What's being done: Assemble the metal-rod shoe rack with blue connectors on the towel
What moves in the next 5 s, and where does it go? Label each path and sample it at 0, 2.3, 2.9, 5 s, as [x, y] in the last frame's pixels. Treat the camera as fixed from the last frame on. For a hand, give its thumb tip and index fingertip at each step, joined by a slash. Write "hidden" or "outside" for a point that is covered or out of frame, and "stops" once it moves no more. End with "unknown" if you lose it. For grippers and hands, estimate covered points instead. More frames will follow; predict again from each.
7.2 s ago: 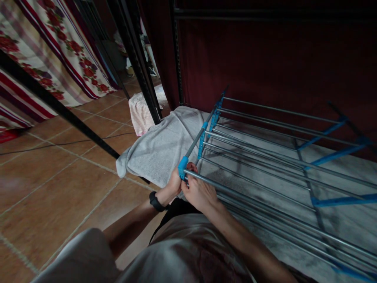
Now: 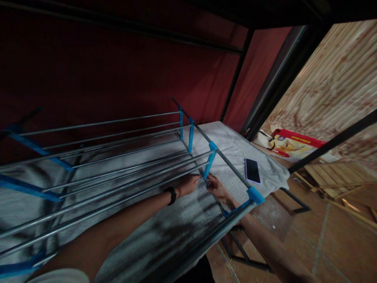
metal-rod shoe rack with blue connectors: [133, 181] [142, 190] [136, 188] [138, 187]
thin metal rod: [133, 212] [118, 231] [144, 216] [149, 213]
left hand: [198, 182]/[206, 178] outside/[21, 282] [34, 279]/[30, 282] [56, 274]/[57, 267]
right hand: [209, 189]/[202, 177] [138, 263]/[118, 268] [110, 238]/[105, 243] [112, 240]/[110, 243]

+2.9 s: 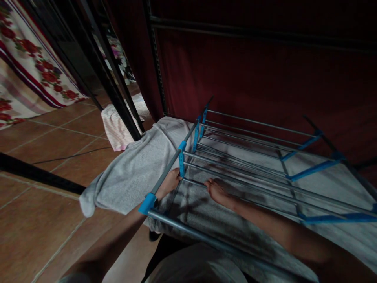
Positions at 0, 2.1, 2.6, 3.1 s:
metal-rod shoe rack with blue connectors: [242, 173] [244, 174] [239, 169] [236, 166]
left hand: [181, 178]/[181, 178] [189, 184]/[189, 182] unknown
right hand: [209, 189]/[204, 189] [210, 192]/[207, 192] [209, 193]/[206, 192] [230, 199]/[224, 194]

